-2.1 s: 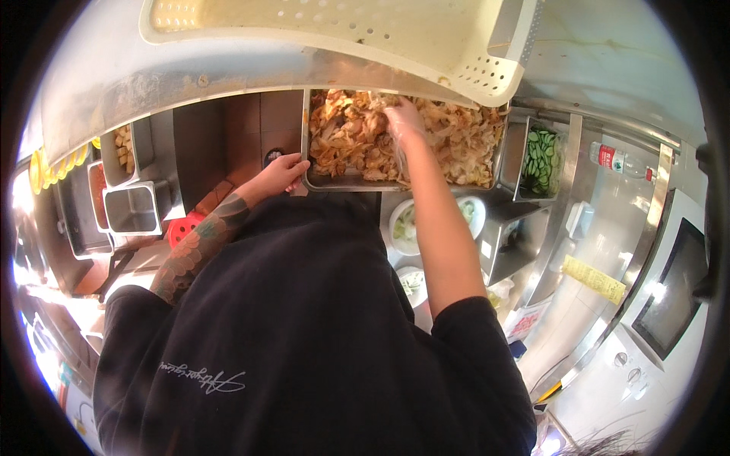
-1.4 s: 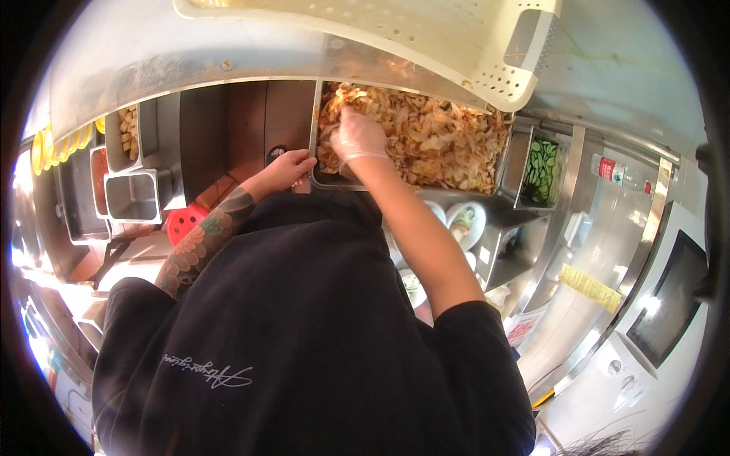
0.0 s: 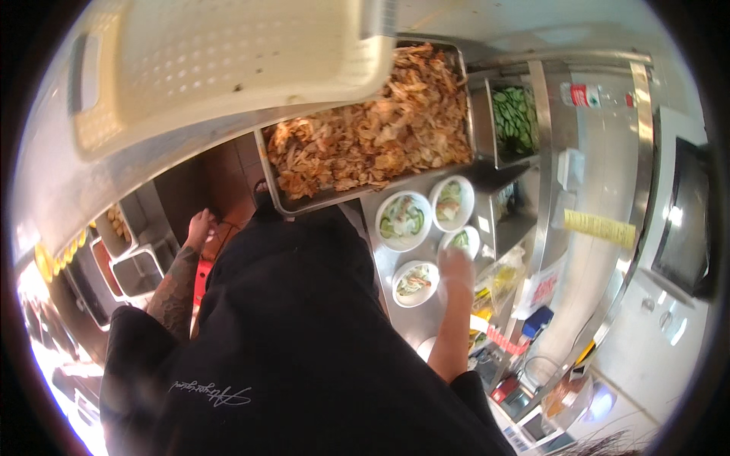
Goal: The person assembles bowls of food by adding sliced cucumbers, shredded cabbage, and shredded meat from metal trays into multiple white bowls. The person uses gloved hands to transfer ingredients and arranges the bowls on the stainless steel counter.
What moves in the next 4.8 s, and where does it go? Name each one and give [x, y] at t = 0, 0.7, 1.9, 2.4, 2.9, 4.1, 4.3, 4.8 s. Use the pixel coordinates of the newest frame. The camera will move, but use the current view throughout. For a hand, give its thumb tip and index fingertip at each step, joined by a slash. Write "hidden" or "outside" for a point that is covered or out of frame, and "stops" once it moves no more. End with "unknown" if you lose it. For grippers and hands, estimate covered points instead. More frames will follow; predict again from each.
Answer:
left hand: [206, 209]/[212, 217] [219, 238]/[225, 242] [224, 252]/[229, 254] [232, 230]/[237, 233] [232, 250]/[238, 252] [221, 227]/[227, 230] [220, 232]/[227, 234] [223, 234]/[228, 238]
right hand: [439, 245]/[443, 248] [324, 85]/[328, 89] [360, 93]/[367, 87] [355, 69]/[366, 56] [321, 117]/[323, 93] [325, 119]/[326, 113] [348, 102]/[352, 95] [342, 105]/[338, 89]

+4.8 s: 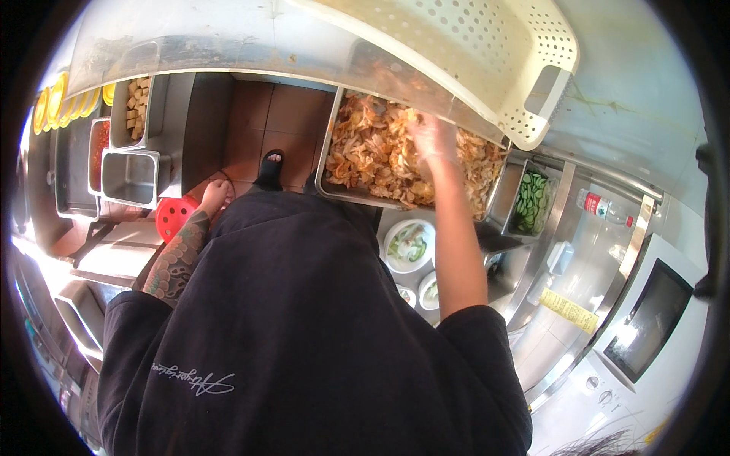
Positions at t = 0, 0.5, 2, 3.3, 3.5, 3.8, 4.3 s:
handful of shredded meat: hidden hidden hidden [368, 160] [369, 159] [398, 162] [463, 202]
left hand: [227, 181]/[230, 187] [230, 177]/[231, 185] [225, 180]/[227, 187] [229, 167]/[230, 173] [236, 169]/[236, 175] [224, 176]/[223, 182] [209, 167]/[208, 174]
right hand: [411, 123]/[414, 108] [358, 145]/[356, 139] [421, 142]/[430, 128] [368, 157]/[373, 149] [365, 159]/[372, 152] [403, 163]/[412, 150] [480, 230]/[479, 210]

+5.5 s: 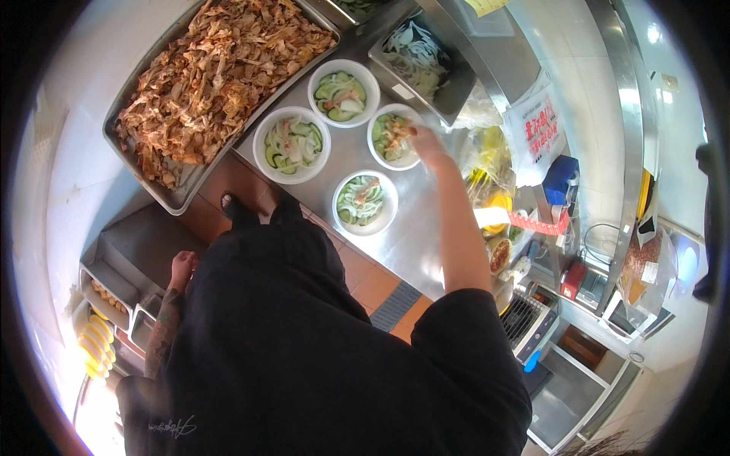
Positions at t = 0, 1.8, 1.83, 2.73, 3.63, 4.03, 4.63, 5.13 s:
handful of shredded meat: [396, 137] [402, 137] [402, 137] [399, 132] [351, 148] stops
handful of shredded meat: hidden hidden hidden hidden hidden [177, 118] [155, 109] [250, 58]
left hand: [191, 252]/[193, 255] [198, 252]/[201, 256] [198, 251]/[201, 256] [198, 251]/[201, 255] [205, 276]/[209, 279] [196, 272]/[200, 275] [208, 275]/[212, 276] [196, 264]/[200, 266]
right hand: [409, 135]/[409, 127] [411, 131]/[411, 128] [411, 129]/[412, 128] [407, 128]/[411, 126] [228, 121]/[212, 109] [207, 110]/[205, 110] [179, 102]/[180, 98] [273, 47]/[278, 39]

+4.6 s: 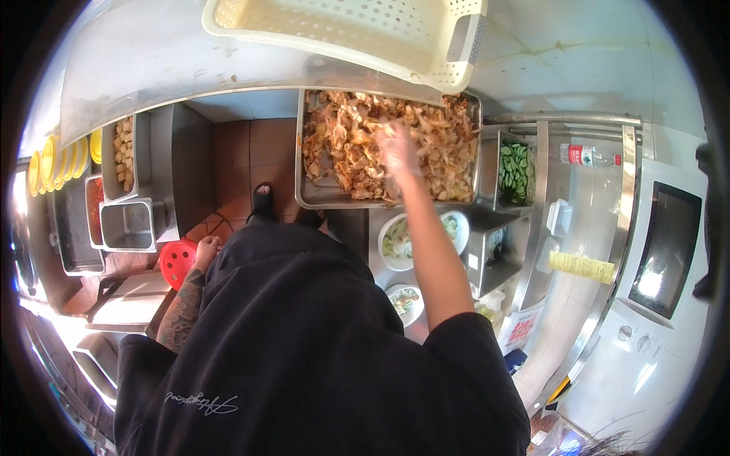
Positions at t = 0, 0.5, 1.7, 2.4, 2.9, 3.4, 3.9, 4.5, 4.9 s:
handful of shredded meat: [384, 133] [467, 200] [443, 233] stops
left hand: [217, 236]/[219, 240] [217, 218]/[218, 223] [224, 217]/[224, 224] [219, 234]/[221, 240] [221, 249]/[223, 255] [222, 252]/[224, 256] [222, 249]/[225, 253] [222, 252]/[224, 256] [225, 244]/[228, 249]
right hand: [380, 136]/[381, 133] [468, 195]/[471, 189] [445, 238]/[448, 237] [369, 167]/[371, 164] [377, 159]/[377, 162] [373, 165]/[373, 161] [321, 167]/[321, 162] stops

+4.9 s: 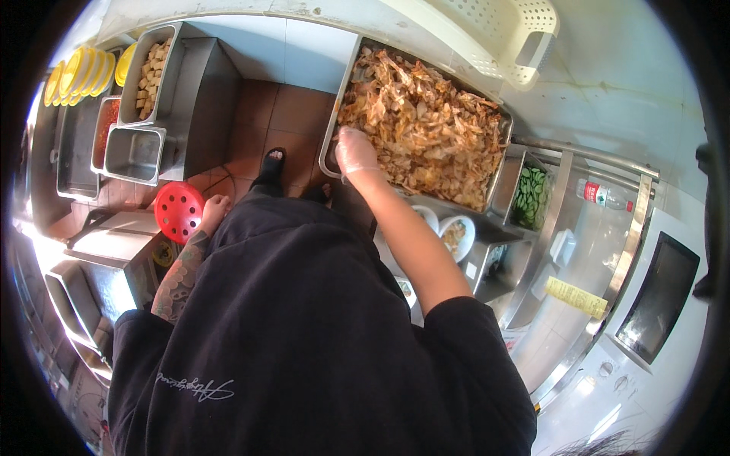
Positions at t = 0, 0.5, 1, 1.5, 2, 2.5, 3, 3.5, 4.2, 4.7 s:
handful of shredded meat: hidden hidden hidden [348, 136] [349, 146] [340, 135] [458, 232] stops
left hand: [227, 197]/[229, 202] [221, 203]/[223, 208] [225, 195]/[227, 200] [217, 197]/[218, 203] [228, 160]/[229, 167] [209, 184]/[206, 189] [226, 146]/[225, 152] [230, 148]/[229, 155] [236, 158]/[234, 164] [210, 178]/[209, 183]
right hand: [345, 140]/[344, 136] [347, 132]/[348, 129] [357, 135]/[356, 129] [343, 139]/[345, 132] [348, 144]/[346, 145] [332, 134]/[331, 140] [451, 233]/[456, 227] [458, 247]/[461, 241] [450, 230]/[453, 228] [440, 245]/[439, 246]

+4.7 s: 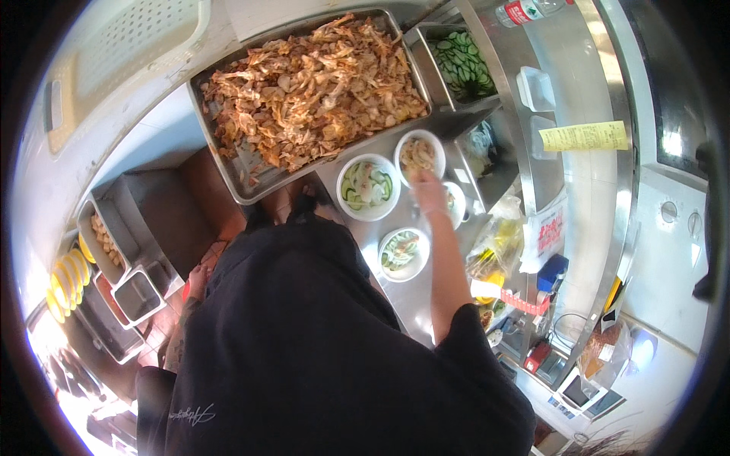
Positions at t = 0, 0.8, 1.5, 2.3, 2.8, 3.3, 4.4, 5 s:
handful of shredded meat: hidden hidden [306, 108] [255, 170] [266, 87] [270, 92] [270, 91] [317, 61]
left hand: [205, 263]/[208, 267] [206, 266]/[210, 269] [226, 282]/[232, 284] [219, 271]/[224, 273] [222, 280]/[228, 281] [224, 278]/[229, 279] [219, 275]/[224, 276] [214, 258]/[219, 260]
right hand: [411, 175]/[413, 175] [304, 141]/[295, 130] [302, 100]/[299, 97] [254, 161]/[254, 165] [275, 95]/[282, 101] [275, 104]/[279, 93] [267, 98]/[279, 104] [310, 54]/[317, 63]

